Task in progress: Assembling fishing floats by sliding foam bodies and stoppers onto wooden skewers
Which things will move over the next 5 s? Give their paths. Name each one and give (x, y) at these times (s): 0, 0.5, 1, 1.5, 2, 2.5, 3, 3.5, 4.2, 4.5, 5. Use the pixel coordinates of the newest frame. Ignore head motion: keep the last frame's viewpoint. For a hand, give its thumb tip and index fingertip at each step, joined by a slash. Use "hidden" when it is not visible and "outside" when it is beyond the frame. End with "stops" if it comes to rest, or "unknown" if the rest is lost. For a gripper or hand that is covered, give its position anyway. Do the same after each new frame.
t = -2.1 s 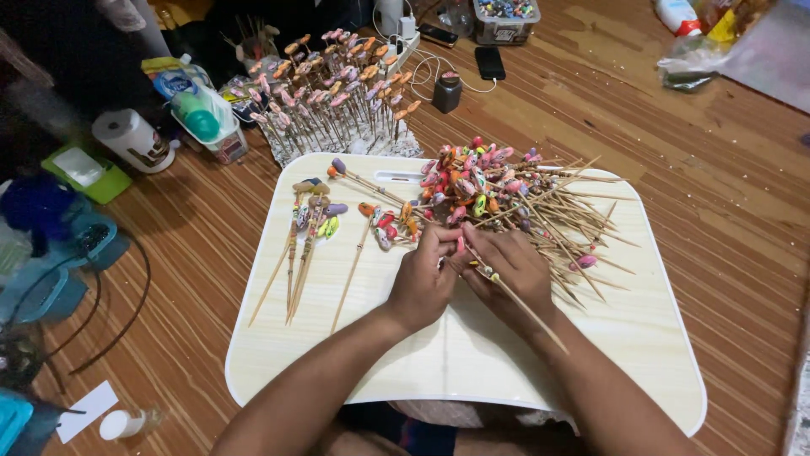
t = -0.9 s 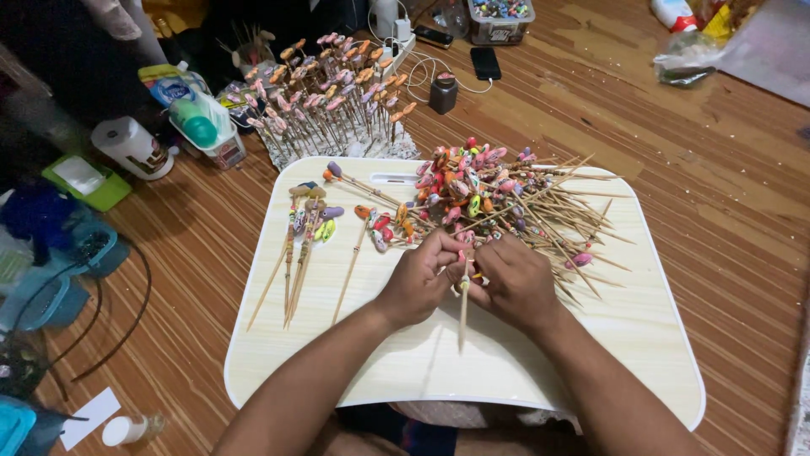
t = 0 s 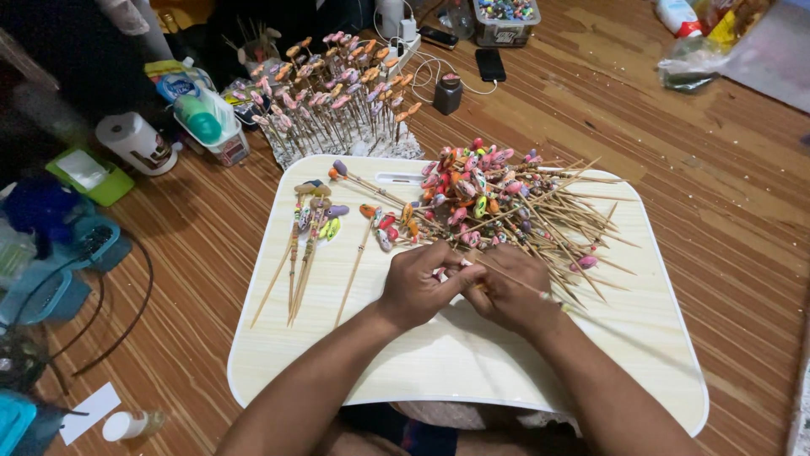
wooden skewer with tan head: (513, 280) (564, 224) (426, 264) (406, 275) (407, 273) (417, 270) (414, 255) (410, 238) (351, 260) (331, 268) (301, 280)
pink and white float body: (463, 263) (457, 258) (484, 284) (479, 283) (482, 290) (485, 294) (493, 263) (496, 240) (487, 242) (480, 244) (480, 245)
small yellow-orange hand tool: hidden hidden (507, 272) (505, 270) (504, 267) (502, 265) (522, 250) (534, 239) (522, 242) (517, 243) (516, 245)
left hand: (481, 269)/(462, 263) (471, 265)/(448, 263) (478, 302)/(467, 256) (477, 292)/(480, 271) (481, 301)/(483, 281) (482, 304)/(483, 284) (480, 280)/(485, 254) (420, 229)/(401, 226) (329, 175)/(333, 162) (314, 185)/(307, 177) (322, 181)/(315, 176)
right hand: (468, 263)/(475, 281) (465, 265)/(476, 242) (490, 286)/(464, 269) (479, 287)/(478, 277) (487, 290)/(482, 283) (492, 296)/(489, 287) (490, 267)/(495, 261) (495, 243)/(505, 239) (487, 249)/(494, 245) (483, 252)/(492, 246) (482, 255)/(488, 246)

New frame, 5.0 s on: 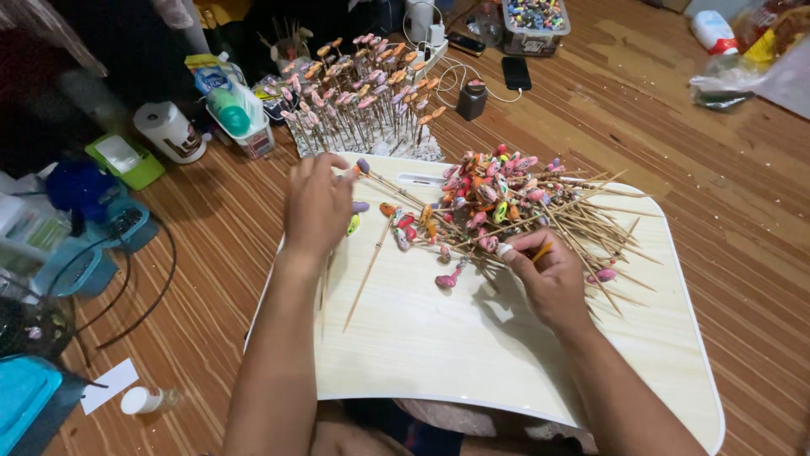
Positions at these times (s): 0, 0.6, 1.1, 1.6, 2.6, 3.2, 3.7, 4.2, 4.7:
wooden skewer with tan head: (327, 272) (328, 255) stops
pink and white float body: (505, 250) (493, 255) (492, 270) (500, 262) (499, 259) (494, 252) (495, 254) (490, 252) (493, 262)
small yellow-orange hand tool: (542, 252) (531, 257) (521, 261) (540, 263) (524, 274) (538, 267) (539, 271) (531, 264) (540, 270)
left hand: (352, 177)/(345, 172) (500, 273)/(490, 255) (494, 275)/(479, 252) (491, 259)/(493, 246) (488, 259)/(494, 256) (483, 251)/(491, 246) (493, 259)/(493, 247) (489, 258)/(486, 250) (486, 257)/(483, 250)
right hand: (506, 260)/(513, 252) (497, 261)/(502, 252) (496, 274)/(488, 271) (516, 261)/(506, 267) (481, 267)/(487, 240) (498, 264)/(500, 244) (493, 260)/(494, 247) (494, 265)/(497, 238) (497, 277)/(501, 271)

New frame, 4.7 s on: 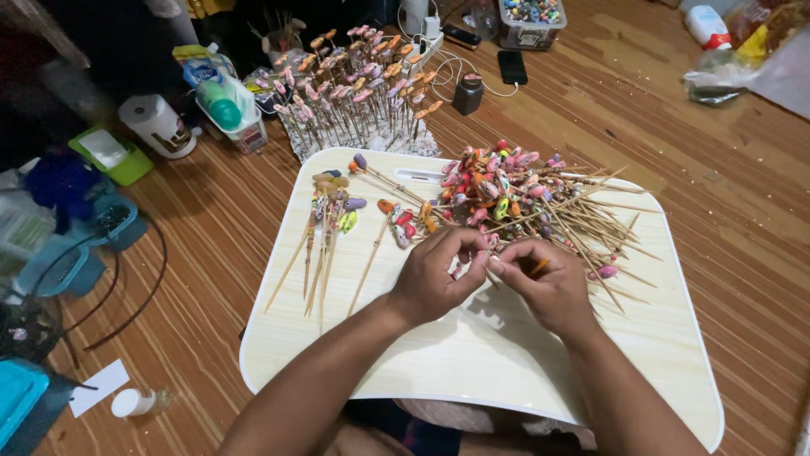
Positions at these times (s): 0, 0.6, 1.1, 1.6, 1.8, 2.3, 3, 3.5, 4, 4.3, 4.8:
pink and white float body: (492, 257) (498, 251) (495, 242) (498, 249) (501, 252) (504, 250) (502, 243) (493, 244) (494, 245) (493, 245) hidden
left hand: (486, 253)/(484, 246) (491, 254)/(492, 247) (495, 254)/(495, 236) (497, 257)/(501, 241) (498, 258)/(502, 249) (501, 256)/(501, 248) (493, 254)/(497, 237) (478, 235)/(489, 215) (472, 234)/(487, 218) (476, 236)/(489, 220) (383, 202)/(387, 192)
right hand: (496, 272)/(500, 266) (504, 254)/(512, 254) (508, 254)/(506, 243) (504, 256)/(506, 241) (508, 255)/(509, 246) (513, 252)/(507, 245) (514, 249)/(507, 246) (489, 260)/(503, 245) (488, 260)/(504, 247) (488, 260)/(503, 248) (498, 250)/(511, 237)

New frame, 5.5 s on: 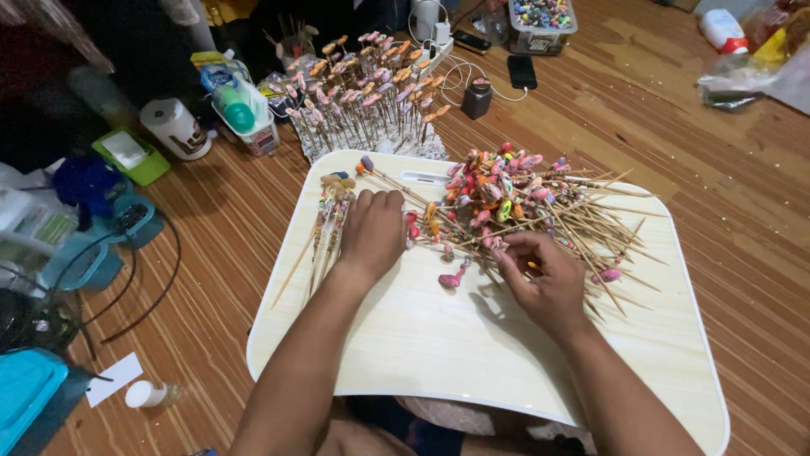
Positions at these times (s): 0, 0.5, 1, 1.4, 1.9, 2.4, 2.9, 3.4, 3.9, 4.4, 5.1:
wooden skewer with orange head: hidden hidden hidden hidden (388, 284) (389, 282) (393, 274) (483, 292) (591, 212) (532, 141) (582, 181)
small yellow-orange hand tool: (533, 266) (528, 266) (519, 260) hidden hidden hidden hidden (511, 300) (570, 268) (515, 243) hidden
left hand: (402, 220)/(397, 208) (415, 217)/(411, 196) (398, 220)/(387, 205) (408, 230)/(401, 217) (412, 226)/(408, 207) (402, 243)/(390, 212) (401, 230)/(380, 189) (476, 265)/(468, 200) (497, 279)/(502, 232) (472, 237)/(470, 216) (492, 259)/(484, 235)
right hand: (499, 252)/(510, 237) (496, 253)/(506, 237) (492, 250)/(496, 236) (483, 276)/(469, 262) (478, 280)/(471, 269) (474, 277)/(467, 268) (462, 290)/(458, 282) (477, 276)/(475, 252) (549, 235)/(530, 230) (515, 250)/(508, 215) (506, 253)/(505, 250)

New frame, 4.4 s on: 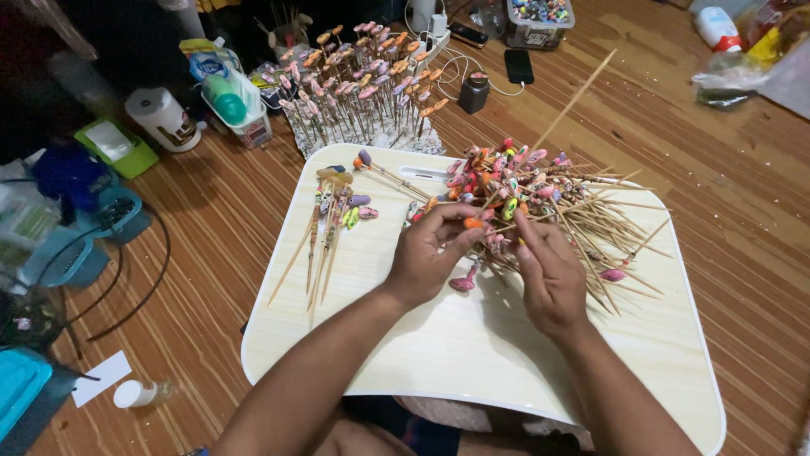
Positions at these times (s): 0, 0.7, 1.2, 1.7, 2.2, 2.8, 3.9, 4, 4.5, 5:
wooden skewer with orange head: (542, 139) (593, 180) (595, 222) (593, 268) (591, 291) (587, 251) (539, 327) (535, 326) (549, 320) (546, 328)
small yellow-orange hand tool: (521, 242) hidden hidden (504, 251) (500, 252) (504, 255) (503, 261) (498, 260) (502, 258) hidden
left hand: (478, 235)/(476, 214) (498, 258)/(490, 233) (493, 251)/(496, 231) (489, 252)/(495, 232) (492, 254)/(494, 231) (496, 262)/(501, 237) (490, 259)/(505, 242) (489, 257)/(504, 243) (495, 251)/(504, 246) (489, 268)/(501, 258)
right hand: (521, 249)/(515, 213) (511, 252)/(511, 249) (517, 251)/(510, 247) (491, 265)/(495, 241) (500, 259)/(497, 246) (515, 260)/(507, 257) (503, 275)/(504, 263) (507, 271)/(500, 268) (504, 270)/(498, 271) (495, 271)/(494, 266)

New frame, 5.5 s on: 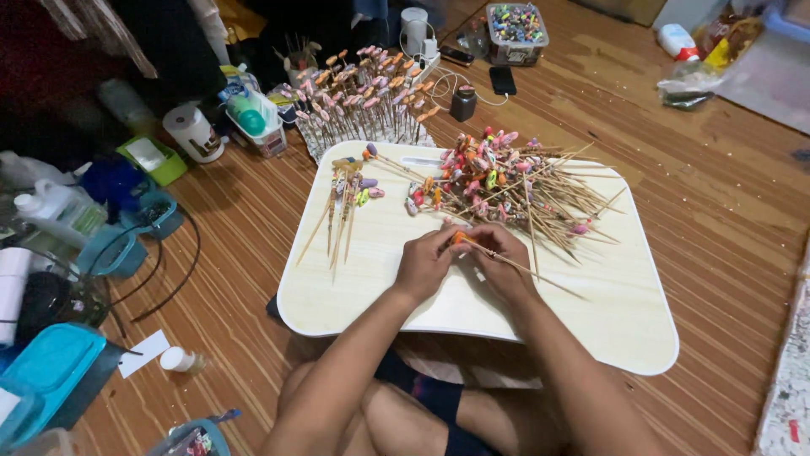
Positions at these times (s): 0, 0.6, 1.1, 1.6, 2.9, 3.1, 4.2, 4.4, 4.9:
wooden skewer with orange head: (519, 266) (487, 289) (457, 238) (495, 245) (461, 236) (453, 229) (419, 229) (420, 230) (412, 228)
small yellow-orange hand tool: hidden hidden (467, 245) (467, 257) (474, 260) (462, 241) (498, 244) (497, 244) (501, 234)
left hand: (468, 247)/(467, 230) (467, 253)/(467, 237) (453, 239)/(451, 226) (468, 247)/(459, 237) (468, 241)/(453, 243) (454, 237)/(451, 239) (481, 267)/(482, 247) (481, 267)/(483, 247) (474, 249)/(474, 234)
right hand: (461, 246)/(468, 233) (466, 244)/(462, 239) (444, 261)/(457, 223) (453, 254)/(461, 232) (456, 253)/(466, 252) (466, 247)/(461, 224) (480, 262)/(474, 251) (477, 260)/(471, 251) (477, 240)/(475, 232)

